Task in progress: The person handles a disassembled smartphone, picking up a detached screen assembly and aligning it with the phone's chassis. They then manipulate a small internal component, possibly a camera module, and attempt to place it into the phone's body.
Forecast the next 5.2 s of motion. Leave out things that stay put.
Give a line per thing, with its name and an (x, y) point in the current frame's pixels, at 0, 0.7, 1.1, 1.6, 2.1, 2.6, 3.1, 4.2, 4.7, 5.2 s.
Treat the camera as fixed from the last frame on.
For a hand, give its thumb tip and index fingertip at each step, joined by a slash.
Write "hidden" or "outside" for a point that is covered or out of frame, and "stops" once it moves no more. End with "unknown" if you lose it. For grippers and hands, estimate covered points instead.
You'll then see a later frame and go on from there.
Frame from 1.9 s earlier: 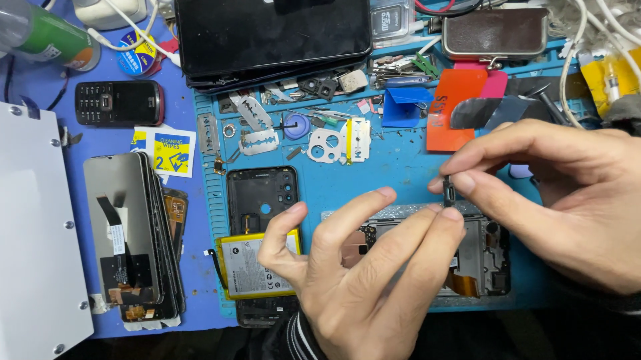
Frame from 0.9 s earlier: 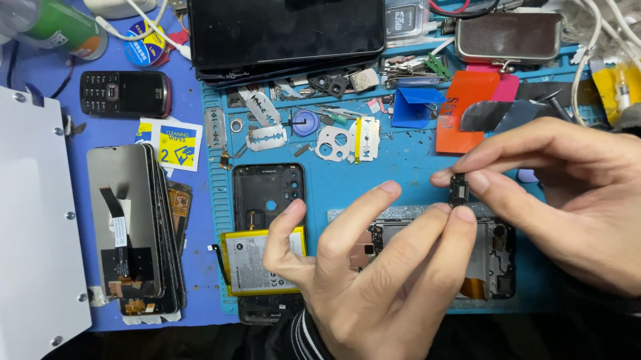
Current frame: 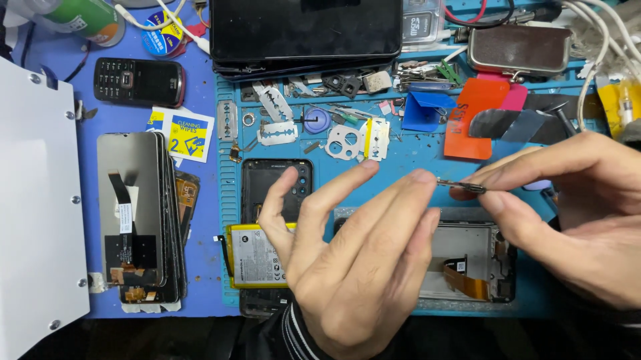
small black circuit board: (460, 185) (488, 262) (521, 340) outside (615, 283) (562, 280) (544, 278) (542, 278) (551, 293) (543, 289)
left hand: (429, 200)/(429, 183) (457, 287)/(457, 281) outside outside (443, 340)/(431, 255) (441, 314)/(448, 234) (431, 323)/(439, 232) (435, 319)/(441, 232) stops
right hand: (486, 198)/(497, 181) (528, 274)/(547, 244) (551, 331)/(596, 305) (559, 348)/(579, 315) outside (575, 285)/(607, 262) (561, 278)/(567, 261) (547, 314)/(574, 253) (563, 310)/(559, 261) (542, 335)/(547, 292)

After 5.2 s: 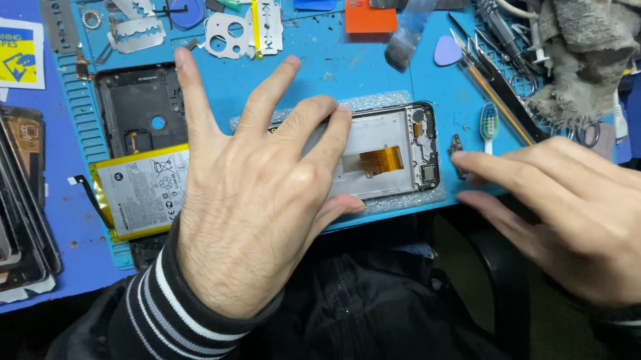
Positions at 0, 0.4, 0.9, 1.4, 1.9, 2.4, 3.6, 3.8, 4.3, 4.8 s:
small black circuit board: (458, 157) (462, 158) (472, 145) (432, 146) (434, 145) (431, 144) (428, 150) (430, 151) stops
right hand: (463, 204)/(459, 154) (485, 181)/(464, 123) (490, 183)/(514, 100) (449, 176)/(480, 98) (447, 166)/(451, 109) (443, 170)/(438, 112) (470, 179)/(449, 150) (448, 178)/(434, 152) (465, 188)/(440, 151) (483, 180)/(461, 153)

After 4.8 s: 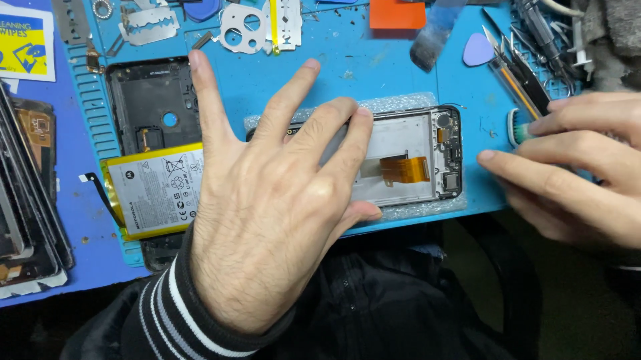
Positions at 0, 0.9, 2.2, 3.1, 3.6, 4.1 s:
right hand: (506, 182)/(484, 152) (522, 157)/(494, 155) (487, 181)/(468, 155) (517, 169)/(467, 143) (501, 193)/(459, 151) (508, 191)/(462, 150)

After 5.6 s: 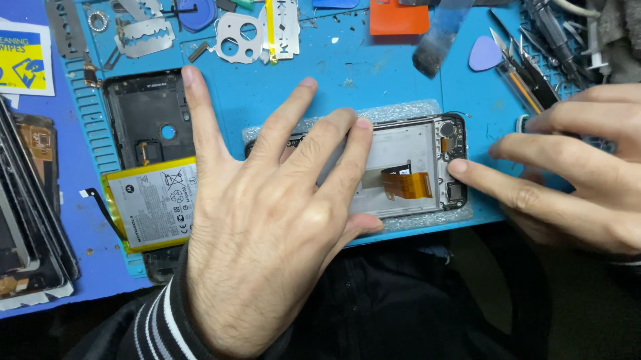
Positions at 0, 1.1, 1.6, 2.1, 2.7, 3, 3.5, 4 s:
right hand: (508, 212)/(448, 164) (504, 230)/(446, 166) (493, 225)/(443, 165) (502, 230)/(448, 168) (495, 231)/(448, 170) (497, 232)/(449, 169) (502, 219)/(453, 172) (502, 226)/(450, 170)

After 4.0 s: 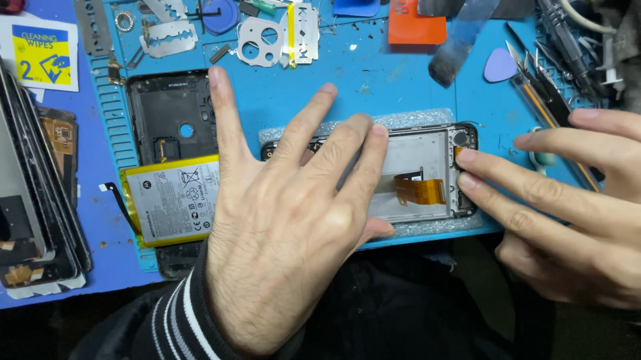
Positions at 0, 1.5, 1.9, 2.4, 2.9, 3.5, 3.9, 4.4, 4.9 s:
right hand: (515, 231)/(465, 174) (511, 243)/(466, 176) (503, 238)/(459, 181) (489, 228)/(466, 175) (492, 210)/(466, 181) (460, 178)/(509, 106) (473, 188)/(496, 128) (469, 185)/(497, 130) (475, 190)/(483, 144)

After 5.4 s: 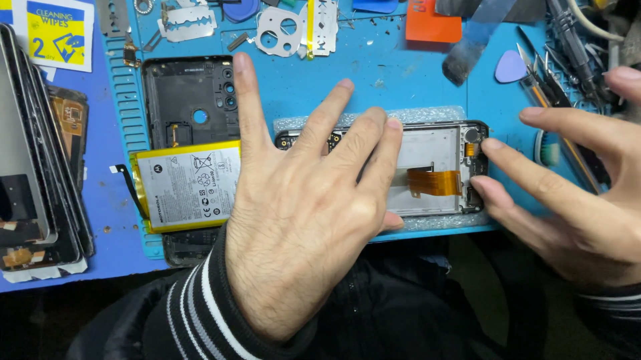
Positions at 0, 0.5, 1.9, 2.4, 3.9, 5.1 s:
right hand: (486, 186)/(492, 144) (486, 185)/(506, 139) (484, 181)/(487, 148) (491, 185)/(488, 145) (486, 179)/(491, 147) (492, 184)/(496, 142)

